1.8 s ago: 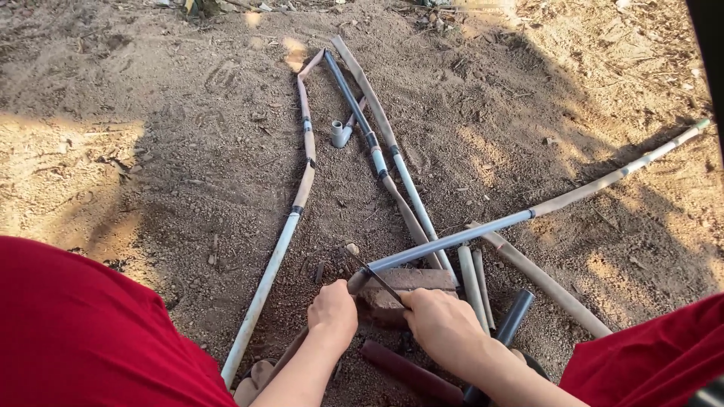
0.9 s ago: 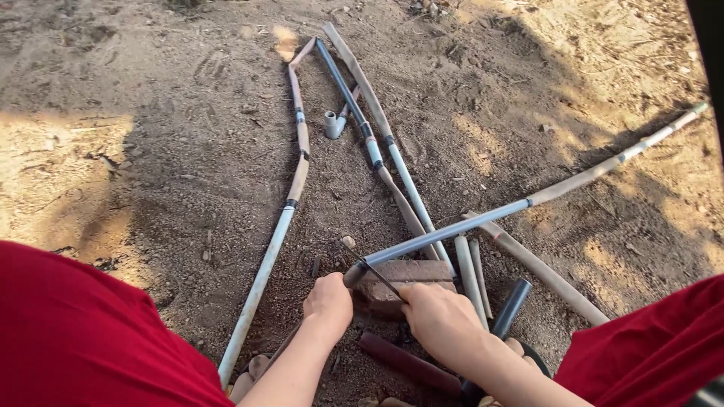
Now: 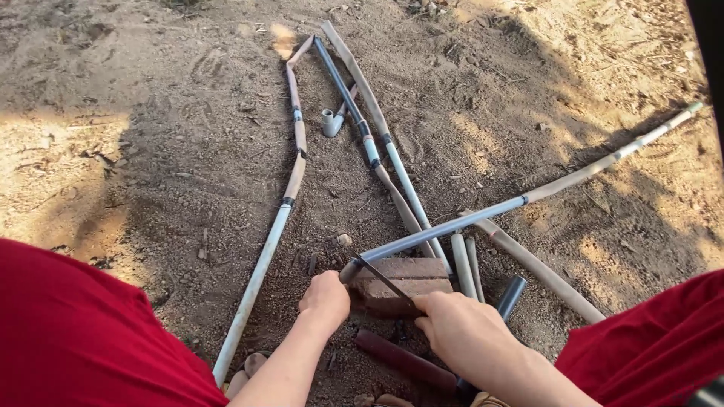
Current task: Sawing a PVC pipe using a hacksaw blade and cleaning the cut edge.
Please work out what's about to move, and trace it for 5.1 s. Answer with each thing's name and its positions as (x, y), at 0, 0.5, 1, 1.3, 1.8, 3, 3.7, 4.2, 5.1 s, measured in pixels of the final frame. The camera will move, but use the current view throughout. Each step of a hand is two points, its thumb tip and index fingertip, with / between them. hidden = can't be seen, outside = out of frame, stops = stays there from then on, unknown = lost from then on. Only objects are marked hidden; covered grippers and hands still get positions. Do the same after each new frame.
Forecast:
hacksaw blade with black handle: (398, 293) (403, 298) (403, 297) (393, 288) (394, 290) (401, 295) (390, 280) stops
brown flexible hose with pipe stub: hidden hidden hidden (286, 344) (286, 343) hidden hidden hidden (286, 359)
right hand: (426, 328)/(414, 324) (427, 330)/(421, 331) (426, 329)/(420, 331) (418, 318)/(412, 322) (418, 322)/(404, 323) (425, 327)/(424, 326) (412, 308)/(408, 308) (409, 306)/(408, 309) (410, 308)/(395, 313)

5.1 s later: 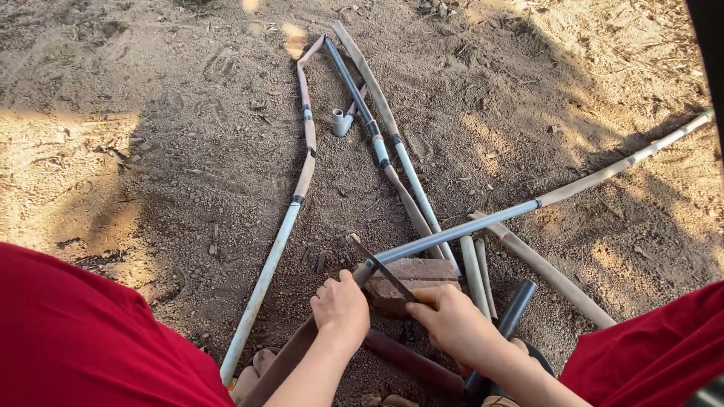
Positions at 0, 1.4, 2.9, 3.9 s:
hacksaw blade with black handle: (395, 282) (402, 263) (404, 260) (414, 246)
long gray PVC pipe with tan hose extension: (536, 203) (540, 180) (544, 199) (541, 188)
brown flexible hose with pipe stub: (290, 357) (348, 236) (250, 312) (254, 324)
left hand: (350, 299)/(346, 291) (335, 224)/(354, 254) (346, 231)/(343, 273) (354, 236)/(351, 225)
right hand: (415, 310)/(400, 314) (424, 310)/(412, 303) (439, 329)/(437, 314) (434, 293)/(443, 289)

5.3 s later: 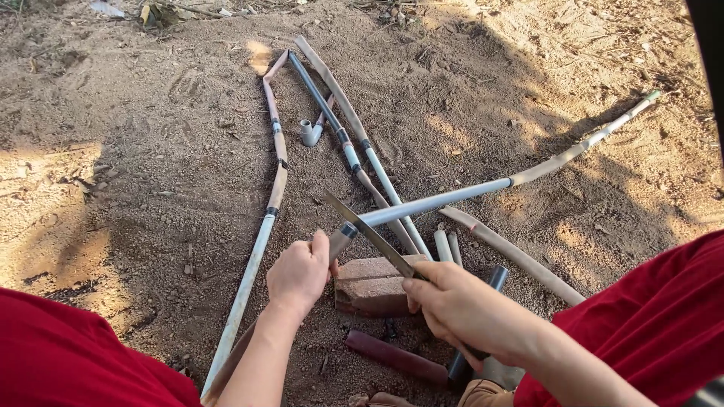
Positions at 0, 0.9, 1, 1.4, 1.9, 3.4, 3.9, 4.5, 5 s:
hacksaw blade with black handle: (387, 250) (382, 249) (380, 246) (377, 259) (380, 270) (369, 267) (362, 257) (361, 239) (362, 253)
long gray PVC pipe with tan hose extension: (509, 182) (498, 177) (497, 177) (495, 182) (494, 182) (494, 188) (494, 187) (489, 179) (497, 186)
brown flexible hose with pipe stub: (238, 354) (330, 229) (328, 227) (230, 365) (337, 245) (325, 248) (326, 247) (323, 243) (241, 361)
left hand: (319, 231)/(332, 276) (349, 226)/(328, 238) (342, 222)/(328, 240) (320, 222)/(329, 266) (318, 236)/(336, 277) (303, 237)/(323, 270) (304, 238)/(326, 264) (293, 224)/(321, 250) (319, 236)/(333, 266)
right hand: (407, 280)/(409, 308) (400, 289)/(409, 308) (406, 289)/(419, 305) (403, 297)/(418, 320) (412, 317)/(414, 312) (397, 301)/(410, 329) (383, 283)/(388, 322) (391, 286)/(406, 304) (384, 283)/(401, 306)

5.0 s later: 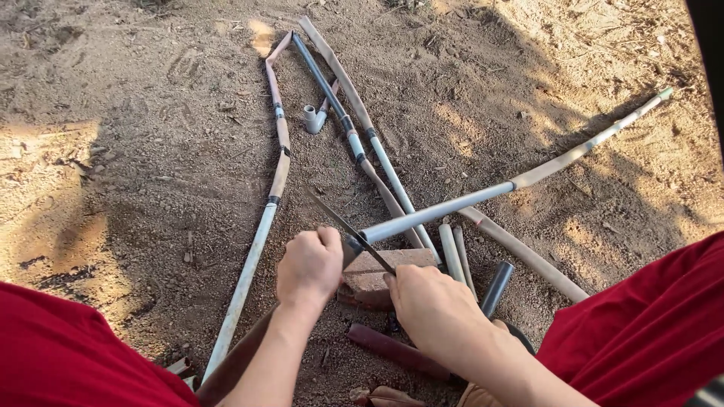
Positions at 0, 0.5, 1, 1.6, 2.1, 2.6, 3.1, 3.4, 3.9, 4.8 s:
hacksaw blade with black handle: (369, 250) (407, 210) (378, 266) (368, 261) (378, 270) (378, 270) (388, 281) (385, 269) (370, 283) (421, 227)
long gray PVC pipe with tan hose extension: (511, 185) (518, 184) (505, 184) (507, 193) (508, 190) (505, 193) (507, 192) (515, 197) (501, 206) (537, 253)
brown flexible hose with pipe stub: (241, 355) (341, 244) (234, 340) (233, 343) (239, 343) (238, 349) (239, 351) (238, 352) (222, 351) (305, 208)
left hand: (324, 230)/(337, 261) (323, 225)/(344, 243) (292, 216)/(305, 252) (317, 230)/(325, 270) (314, 230)/(327, 270) (308, 224)/(329, 259) (304, 223)/(327, 257) (317, 225)/(334, 266) (279, 232)/(305, 265) (282, 188)/(321, 214)
right hand: (391, 281)/(407, 305) (433, 228)/(436, 245) (411, 311)/(421, 309) (394, 304)/(408, 318) (402, 321)/(416, 327) (415, 333)/(431, 333) (427, 333)/(438, 338) (426, 316)/(427, 331) (420, 342)/(433, 354) (453, 274)/(429, 283)

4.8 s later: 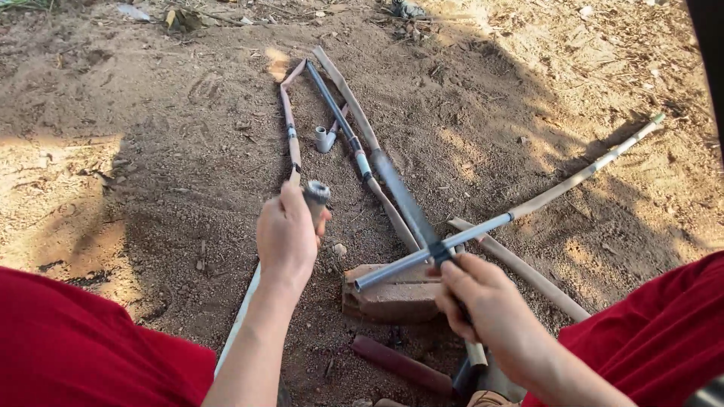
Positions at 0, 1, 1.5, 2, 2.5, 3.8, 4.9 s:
hacksaw blade with black handle: (420, 223) (436, 134) (434, 186) (456, 209) (460, 211) (434, 175) (411, 205)
brown flexible hose with pipe stub: (313, 203) (261, 273) (403, 156) (443, 244) (418, 220) (387, 203) (386, 216)
left hand: (293, 184)/(328, 210) (306, 148)/(350, 201) (383, 148)/(402, 168) (459, 223)/(440, 204) (399, 209)/(424, 224) (372, 191)/(376, 190) (365, 206)/(373, 202)
right hand: (449, 266)/(427, 275) (440, 197)/(412, 211) (433, 212)/(413, 222) (456, 221)/(449, 241) (445, 262)/(437, 262) (456, 241)/(430, 216) (431, 263)/(428, 205)

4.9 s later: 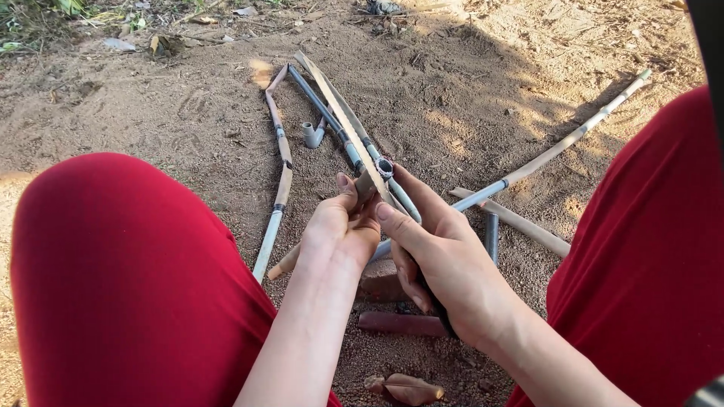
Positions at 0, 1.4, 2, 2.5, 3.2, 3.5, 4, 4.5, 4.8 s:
hacksaw blade with black handle: (365, 161) (387, 162) (388, 170) (412, 158) (408, 150) (416, 159) (459, 183) (426, 159) (424, 170)
brown flexible hose with pipe stub: (362, 192) (309, 237) (315, 245) (313, 233) (310, 202) (305, 188) (309, 199) (305, 200) (305, 204)
left hand: (340, 184)/(348, 181) (352, 197)/(357, 212) (356, 207)/(356, 220) (368, 194)/(371, 192) (361, 175)/(370, 174) (362, 173)/(352, 163) (373, 180)/(356, 173) (366, 180)/(350, 169) (365, 182)/(349, 169)
right hand: (387, 208)/(387, 163) (406, 211)/(405, 181) (411, 213)/(399, 191) (436, 190)/(411, 168) (424, 195)/(421, 155) (438, 193)/(417, 160) (475, 193)/(472, 196) (443, 192)/(419, 162) (437, 195)/(422, 162)

